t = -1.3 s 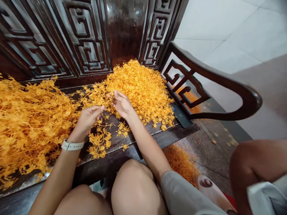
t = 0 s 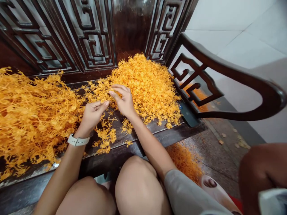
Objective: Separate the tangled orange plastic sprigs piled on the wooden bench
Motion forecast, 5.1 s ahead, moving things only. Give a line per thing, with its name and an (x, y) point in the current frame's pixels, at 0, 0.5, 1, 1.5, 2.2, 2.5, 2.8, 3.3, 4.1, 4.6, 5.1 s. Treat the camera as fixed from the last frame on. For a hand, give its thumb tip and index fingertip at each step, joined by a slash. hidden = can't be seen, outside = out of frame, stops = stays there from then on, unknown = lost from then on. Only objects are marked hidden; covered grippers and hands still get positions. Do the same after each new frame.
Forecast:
orange plastic sprig: (104, 119) (108, 121) (105, 121) (101, 120) (106, 119) (107, 119) (108, 121) (104, 115) (101, 112) (102, 116) (113, 114)
left hand: (110, 103)/(109, 107) (116, 110)/(117, 110) (109, 102)/(110, 105) (105, 102)/(103, 108) (109, 101)/(110, 105) (108, 100)/(108, 101) (113, 103)/(113, 108) (92, 94)/(93, 96) (87, 92)/(89, 89) (99, 94)/(101, 95) (108, 99)/(108, 99)
right hand: (109, 90)/(108, 90) (112, 89)/(111, 92) (119, 83)/(124, 79) (105, 100)/(96, 85) (112, 86)/(109, 90) (113, 83)/(110, 86) (115, 83)/(110, 85) (105, 89)/(101, 95) (100, 94)/(102, 99) (105, 87)/(103, 92) (109, 86)/(104, 89)

